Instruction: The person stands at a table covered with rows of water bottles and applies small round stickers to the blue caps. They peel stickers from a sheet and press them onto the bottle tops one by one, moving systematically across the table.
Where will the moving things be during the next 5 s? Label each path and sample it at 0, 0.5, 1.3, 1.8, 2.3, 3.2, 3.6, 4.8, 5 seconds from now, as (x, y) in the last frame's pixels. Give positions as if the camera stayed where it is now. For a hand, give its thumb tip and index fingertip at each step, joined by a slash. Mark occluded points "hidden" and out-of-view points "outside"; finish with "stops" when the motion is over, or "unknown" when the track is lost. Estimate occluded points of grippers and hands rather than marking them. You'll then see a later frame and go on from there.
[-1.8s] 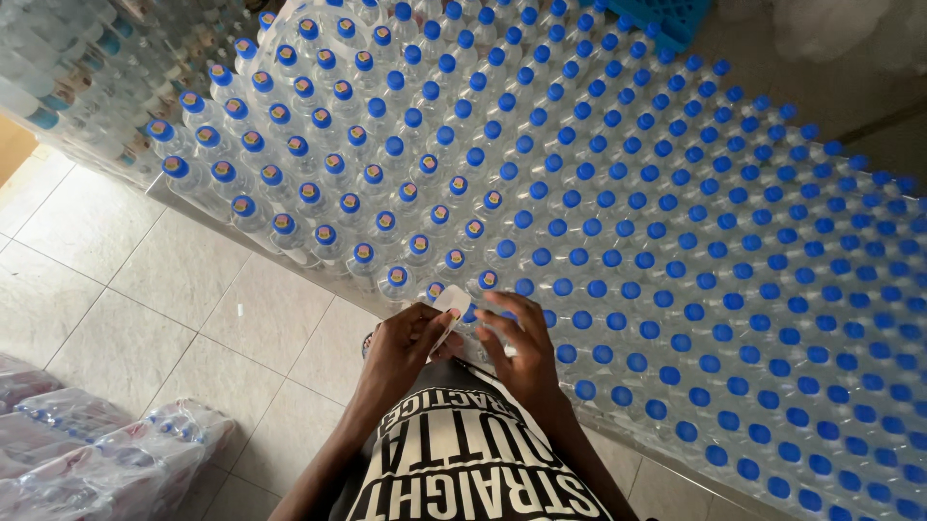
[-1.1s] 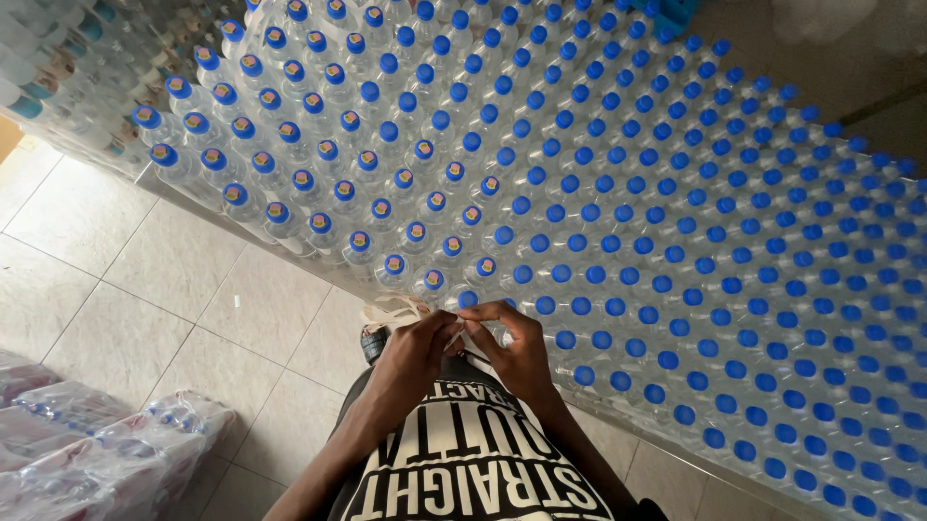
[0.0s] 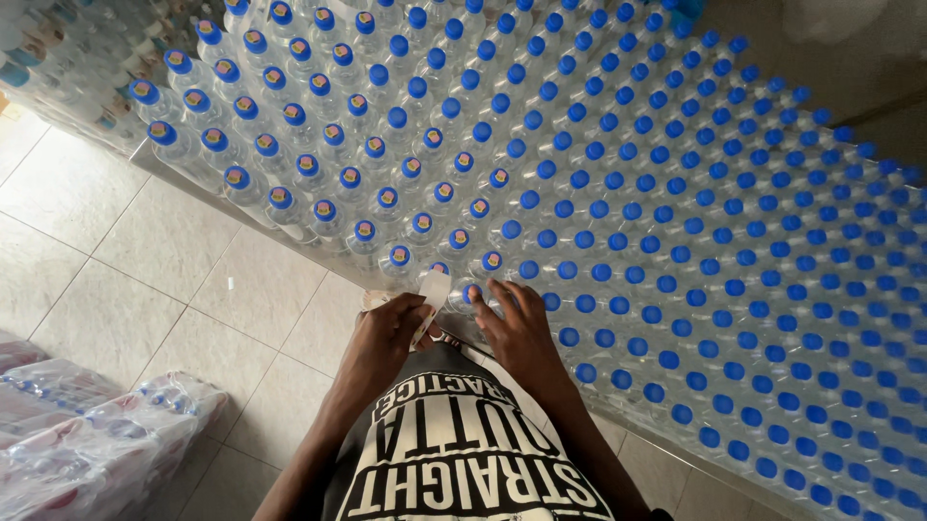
white sticker backing strip: (430, 300) (457, 325) (479, 308) (473, 301) (484, 300) (523, 345) (497, 345) (466, 341) (464, 339)
small round sticker: hidden hidden hidden hidden hidden (525, 329) (513, 292) (509, 300) (509, 299)
left hand: (430, 312)/(441, 310) (466, 314)/(473, 320) (470, 329)/(479, 331) (472, 322)/(479, 327) (489, 316)/(495, 316) (526, 358)/(533, 360) (502, 368)/(509, 370) (462, 366)/(471, 370) (466, 354)/(468, 356)
right hand: (480, 318)/(471, 292) (459, 336)/(469, 309) (539, 273)/(538, 266) (532, 273)/(531, 264) (543, 297)/(538, 270) (544, 331)/(535, 328) (526, 299)/(521, 292) (511, 325)/(510, 301) (503, 347)/(501, 332)

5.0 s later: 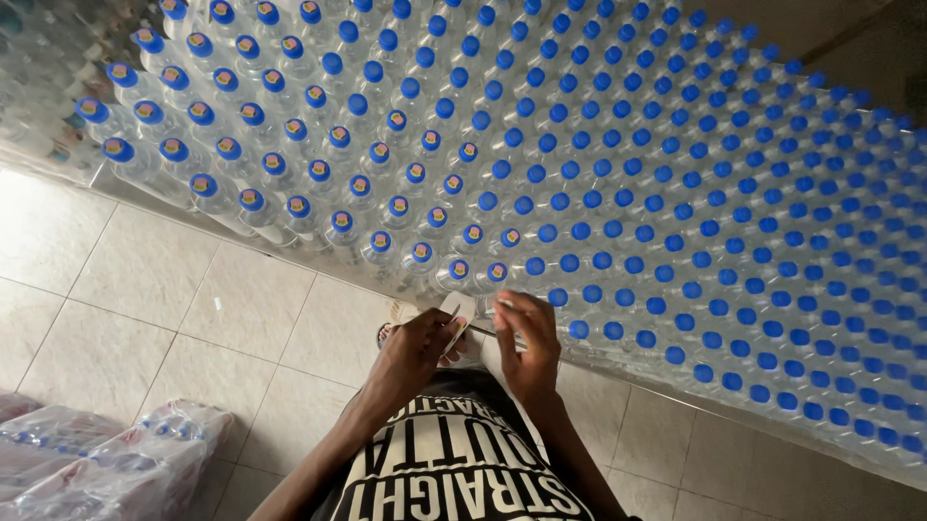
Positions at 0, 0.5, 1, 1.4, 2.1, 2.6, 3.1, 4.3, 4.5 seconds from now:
white sticker backing strip: (458, 314) (480, 347) (519, 328) (517, 303) (530, 297) (538, 303) (534, 317) (537, 306) (546, 311)
small round sticker: hidden hidden (535, 309) (546, 265) stops
left hand: (462, 328)/(464, 331) (483, 336)/(496, 335) (520, 327)/(528, 324) (516, 323)/(525, 316) (524, 315)/(530, 305) (549, 317)/(553, 309) (538, 322)/(544, 321) (544, 321)/(547, 318) (552, 322)/(551, 320)
right hand: (497, 316)/(493, 303) (497, 334)/(498, 324) (546, 304)/(538, 295) (547, 268)/(543, 261) (549, 298)/(546, 269) (549, 316)/(551, 302) (580, 289)/(573, 282) (586, 295)/(577, 266) (591, 305)/(584, 292)

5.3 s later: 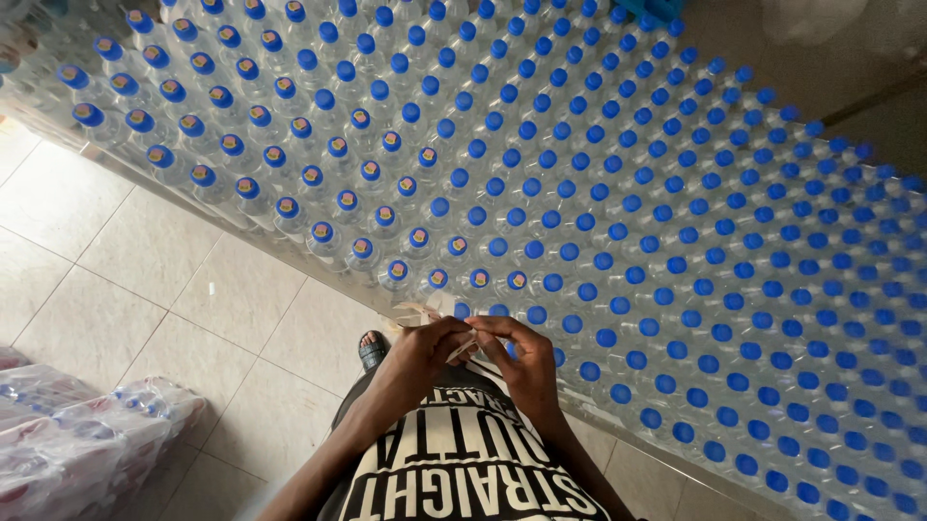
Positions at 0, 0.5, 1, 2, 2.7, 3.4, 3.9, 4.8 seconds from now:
white sticker backing strip: (456, 340) (432, 314) (439, 315) (464, 352) (417, 318) (425, 313) (452, 322) (488, 343)
left hand: (463, 335)/(475, 333) (430, 326)/(441, 323) (438, 327)/(449, 327) (477, 342)/(486, 347) (414, 331)/(425, 330) (420, 322)/(432, 323) (454, 329)/(459, 331) (530, 377)/(540, 376)
right hand: (478, 333)/(471, 326) (506, 308)/(504, 300) (501, 318)/(495, 310) (485, 341)/(482, 327) (465, 310)/(461, 303) (463, 334)/(452, 314) (470, 349)/(468, 330) (548, 350)/(543, 346)

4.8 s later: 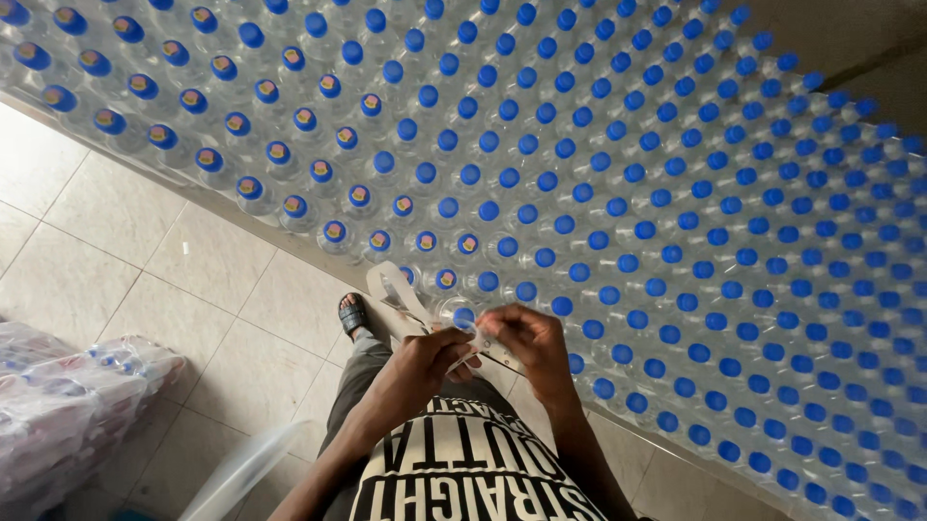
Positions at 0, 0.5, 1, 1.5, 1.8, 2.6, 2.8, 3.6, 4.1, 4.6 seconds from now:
white sticker backing strip: (423, 311) (454, 307) (435, 306) (404, 315) (369, 317) (399, 366) (406, 351) (422, 339) (433, 344) (446, 358)
small round sticker: (481, 321) (495, 277) (489, 279) stops
small round sticker: hidden hidden hidden hidden hidden (438, 341) (465, 317) stops
left hand: (466, 349)/(478, 347) (445, 343)/(459, 340) (424, 342)/(439, 335) (389, 357)/(401, 350) (388, 370)/(398, 362) (412, 394)/(422, 395) (407, 372)/(414, 366) (423, 361)/(429, 353) (435, 350)/(438, 342) (473, 361)/(480, 350)
right hand: (487, 320)/(483, 316) (494, 282)/(491, 275) (489, 310)/(486, 280) (486, 326)/(483, 304) (379, 380)/(384, 362) (451, 348)/(443, 343) (469, 318)/(467, 312) (470, 333)/(457, 321) (475, 337)/(472, 329) (464, 362)/(469, 352)

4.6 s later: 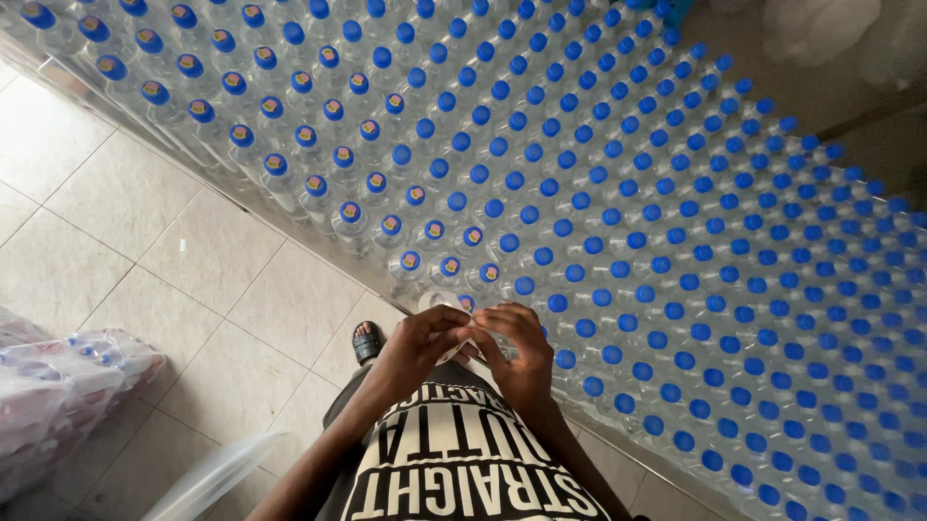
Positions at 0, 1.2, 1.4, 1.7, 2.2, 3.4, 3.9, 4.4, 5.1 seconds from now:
white sticker backing strip: (449, 327) (457, 322) (457, 323) (462, 322) (477, 332) (477, 331) (481, 326) (482, 321) (485, 340)
left hand: (475, 331)/(481, 325) (454, 333)/(459, 326) (455, 333)/(460, 326) (463, 332)/(466, 326) (484, 336)/(481, 337) (473, 338)/(480, 339) (478, 332)/(486, 333) (483, 325)/(482, 325) (488, 344)/(495, 338)
right hand: (466, 331)/(472, 321) (508, 318)/(507, 311) (505, 324)/(504, 314) (500, 338)/(502, 314) (498, 347)/(499, 332) (532, 284)/(532, 278) (519, 307)/(523, 284) (529, 318)/(525, 301) (515, 324)/(508, 318)

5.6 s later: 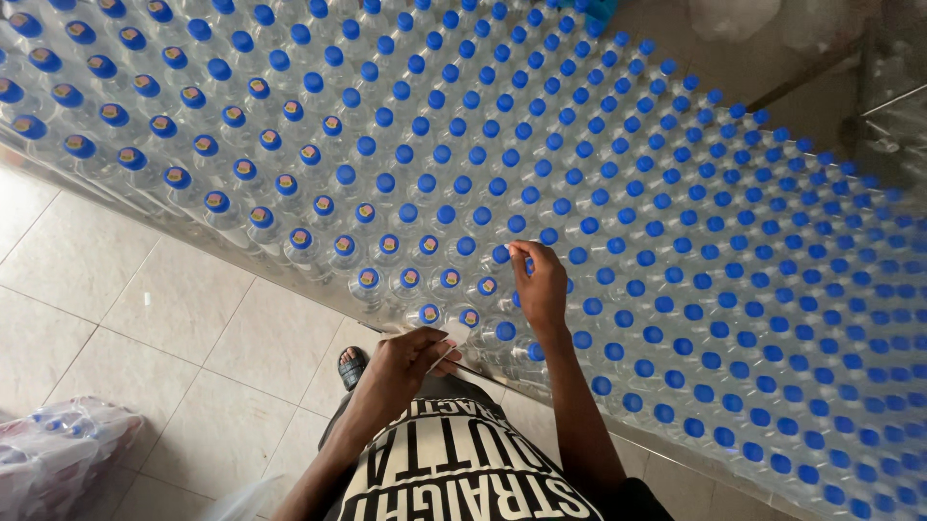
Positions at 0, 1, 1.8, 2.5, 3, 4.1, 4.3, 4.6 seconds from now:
white sticker backing strip: (446, 344) (445, 330) (438, 350) (438, 353) (424, 347) (424, 341) (419, 346) (424, 355)
small round sticker: hidden hidden hidden (447, 334) (468, 238) (461, 246) stops
left hand: (446, 347)/(455, 345) (443, 335)/(450, 337) (447, 334)/(452, 330) (441, 346)/(450, 346) (426, 342)/(434, 355) (433, 333)/(437, 330) (432, 328)/(436, 325) (440, 330)/(446, 319)
right hand: (510, 249)/(512, 242) (503, 283)/(500, 257) (452, 333)/(452, 311) (450, 333)/(445, 330) (473, 240)/(470, 234) (478, 268)/(475, 243) (467, 296)/(463, 274) (440, 333)/(440, 315)

